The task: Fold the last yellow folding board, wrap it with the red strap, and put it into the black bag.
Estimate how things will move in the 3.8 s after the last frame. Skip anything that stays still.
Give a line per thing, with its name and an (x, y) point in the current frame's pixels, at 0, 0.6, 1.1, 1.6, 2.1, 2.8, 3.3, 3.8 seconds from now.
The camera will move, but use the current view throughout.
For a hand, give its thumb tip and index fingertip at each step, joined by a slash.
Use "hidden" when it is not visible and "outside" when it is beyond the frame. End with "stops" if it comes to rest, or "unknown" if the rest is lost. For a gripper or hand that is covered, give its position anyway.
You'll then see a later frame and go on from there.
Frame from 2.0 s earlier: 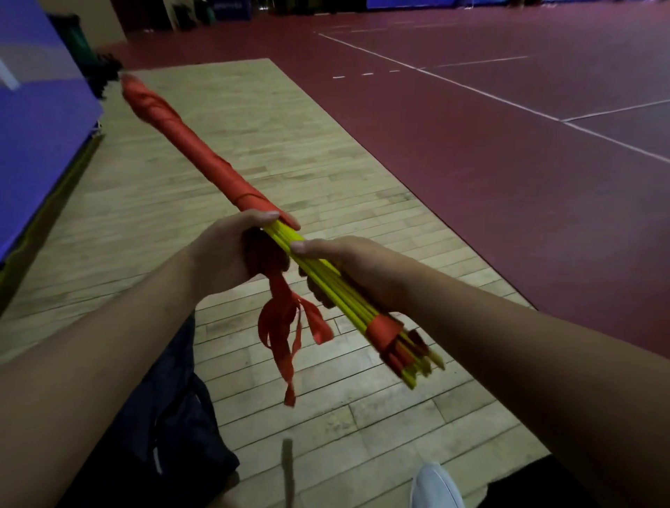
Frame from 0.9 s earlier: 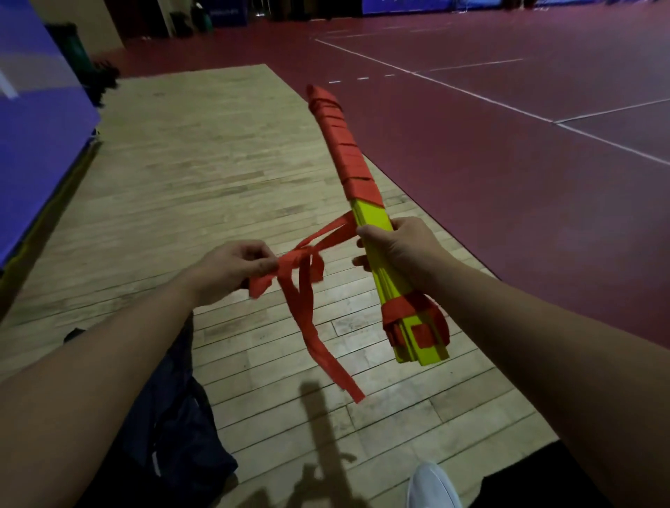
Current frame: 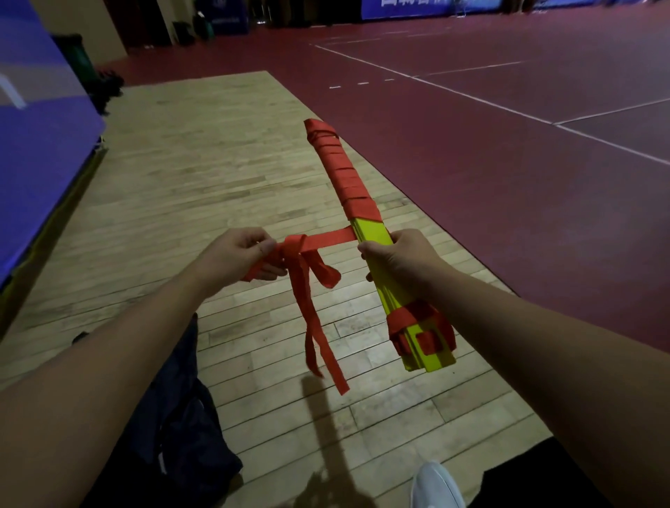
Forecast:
yellow folding board bundle with red strap: (368, 228) (357, 224) (337, 219) (304, 238) (327, 215) (369, 199) (367, 196) (351, 202)
left hand: (276, 245)/(278, 257) (268, 248)/(272, 256) (269, 261)/(252, 255) (317, 263)/(330, 242) (276, 316)/(276, 325) (241, 294)/(251, 300) (240, 296)/(249, 295) (206, 320)/(205, 328)
right hand: (359, 246)/(368, 253) (348, 245)/(356, 253) (330, 245)/(337, 250) (325, 264)/(327, 275) (339, 240)/(342, 253) (356, 219)/(352, 224) (352, 217)/(354, 219) (339, 229)/(341, 229)

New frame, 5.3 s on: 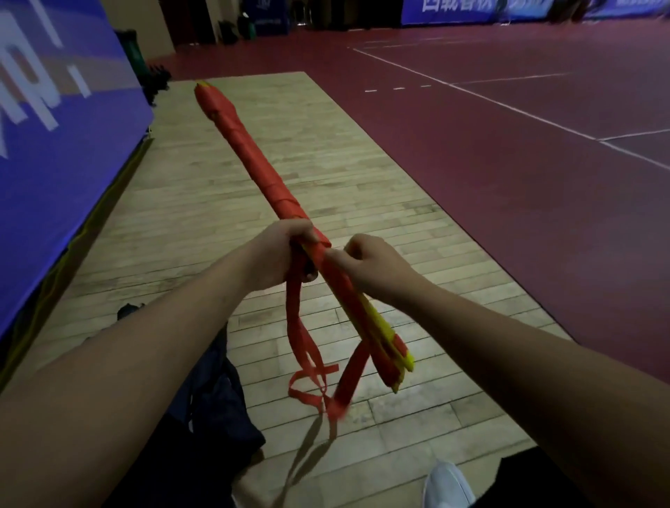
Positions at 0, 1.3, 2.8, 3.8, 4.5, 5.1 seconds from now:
yellow folding board bundle with red strap: (297, 225) (296, 224) (279, 217) (295, 225) (295, 208) (265, 197)
left hand: (319, 240)/(317, 243) (303, 238)/(321, 237) (312, 233)/(310, 251) (329, 242)/(318, 259) (319, 226)/(313, 251) (309, 224)/(315, 229)
right hand: (321, 251)/(340, 262) (316, 280)/(317, 285) (309, 280)/(318, 264) (308, 269)/(325, 271) (317, 275)/(319, 272) (299, 271)/(297, 280)

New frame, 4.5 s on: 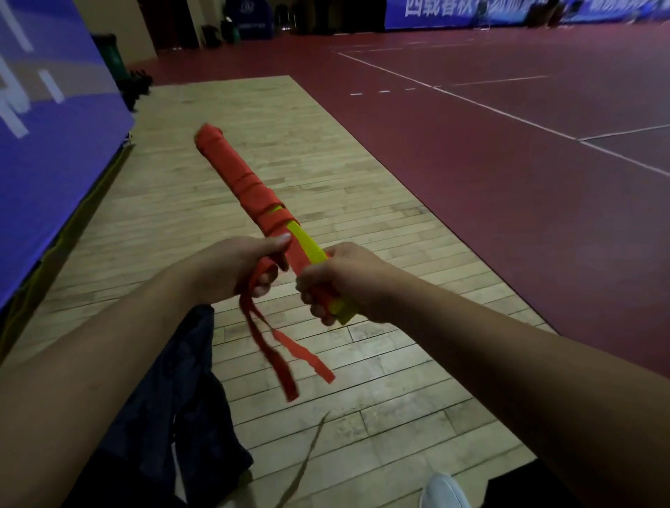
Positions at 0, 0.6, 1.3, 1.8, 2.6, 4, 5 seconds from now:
yellow folding board bundle with red strap: (274, 218) (239, 207) (242, 211) (273, 223) (277, 228) (279, 214) (255, 209)
left hand: (301, 237)/(296, 262) (289, 234)/(297, 240) (291, 241)/(296, 250) (308, 236)/(303, 267) (300, 236)/(292, 268) (308, 249)/(320, 262) (309, 250)/(315, 265)
right hand: (300, 289)/(302, 285) (279, 287)/(276, 297) (280, 290)/(293, 297) (308, 294)/(316, 288) (298, 292)/(302, 291) (297, 271)/(285, 291) (297, 283)/(299, 289)

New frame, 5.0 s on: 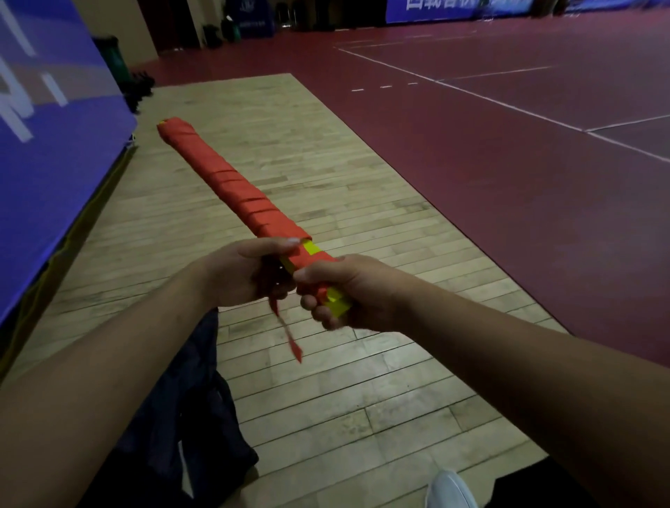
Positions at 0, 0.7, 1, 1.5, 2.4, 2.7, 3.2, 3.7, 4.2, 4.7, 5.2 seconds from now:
yellow folding board bundle with red strap: (251, 207) (294, 206) (358, 230) (370, 223) (361, 213) (357, 239) (299, 203) (249, 252) (127, 314) (121, 377) (72, 435)
left hand: (306, 247)/(313, 263) (317, 276)/(322, 271) (368, 321)/(370, 316) (379, 319)/(371, 307) (361, 349)/(374, 330) (361, 330)/(367, 330) (322, 301)/(329, 294) (262, 293)/(228, 330) (151, 310)/(152, 307) (63, 468)/(52, 486) outside
right hand: (295, 281)/(297, 287) (327, 220)/(322, 264) (336, 212)/(333, 219) (360, 204)/(361, 212) (353, 200)/(352, 211) (339, 229)/(340, 227) (311, 225)/(300, 264) (237, 265)/(248, 290) (142, 340)/(153, 347) (130, 408)/(144, 404) (85, 466)/(104, 454)

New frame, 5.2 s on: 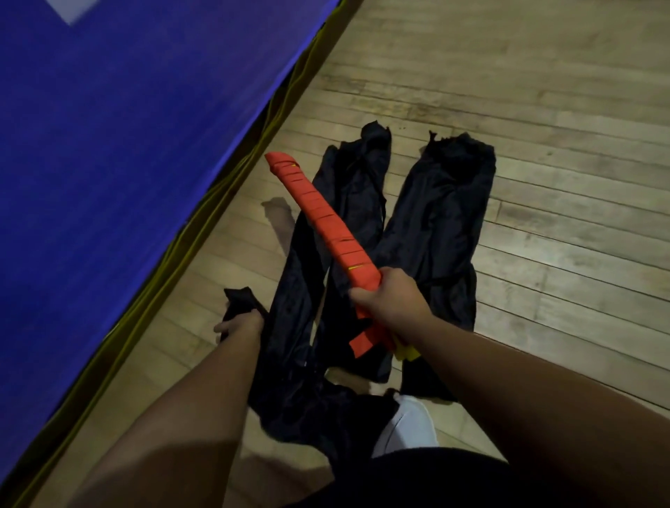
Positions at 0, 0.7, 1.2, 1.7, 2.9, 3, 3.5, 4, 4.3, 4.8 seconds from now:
yellow folding board bundle with red strap: (345, 249) (336, 240) (366, 165) outside hidden hidden hidden hidden hidden hidden
black drawstring bag: (293, 406) (266, 426) hidden hidden hidden hidden hidden hidden hidden hidden
left hand: (254, 311)/(233, 323) (254, 275)/(264, 275) (323, 181)/(336, 205) outside unknown
right hand: (350, 290)/(366, 289) (341, 280)/(358, 281) (354, 228)/(374, 239) (529, 27)/(500, 71) unknown

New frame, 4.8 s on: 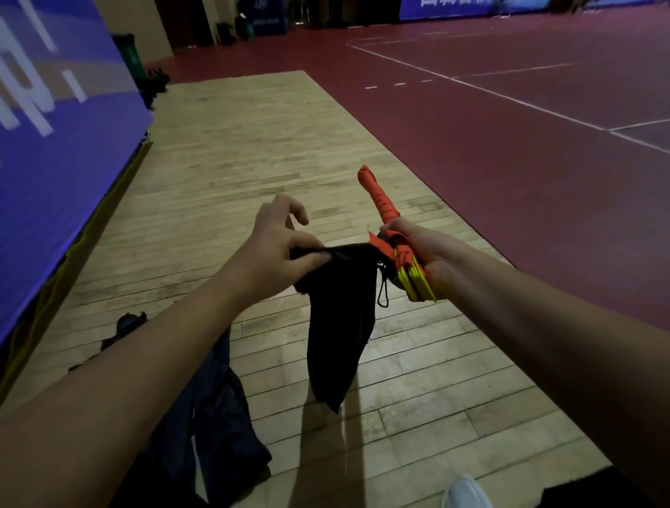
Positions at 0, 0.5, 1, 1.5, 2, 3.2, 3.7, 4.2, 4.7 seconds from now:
yellow folding board bundle with red strap: (396, 230) (375, 220) (366, 225) (311, 247) (316, 305) (304, 298) (292, 322) (288, 309) (372, 311)
black drawstring bag: (340, 314) (340, 310) (326, 326) (285, 313) (226, 337) (208, 271) (186, 318) (209, 325) (337, 290)
left hand: (327, 255)/(327, 257) (303, 244)/(318, 240) (296, 243)/(299, 250) (225, 219)/(239, 217) (141, 241)/(136, 237) (179, 223)/(184, 213) (176, 267)/(161, 282) (267, 270)/(267, 278) (352, 266)/(362, 271)
right hand: (374, 231)/(380, 241) (352, 240)/(355, 251) (350, 252)/(357, 263) (331, 299)/(339, 294) (353, 348)/(353, 333) (312, 321)/(325, 338) (338, 360)/(347, 342) (340, 348)/(347, 335) (346, 289)/(351, 307)

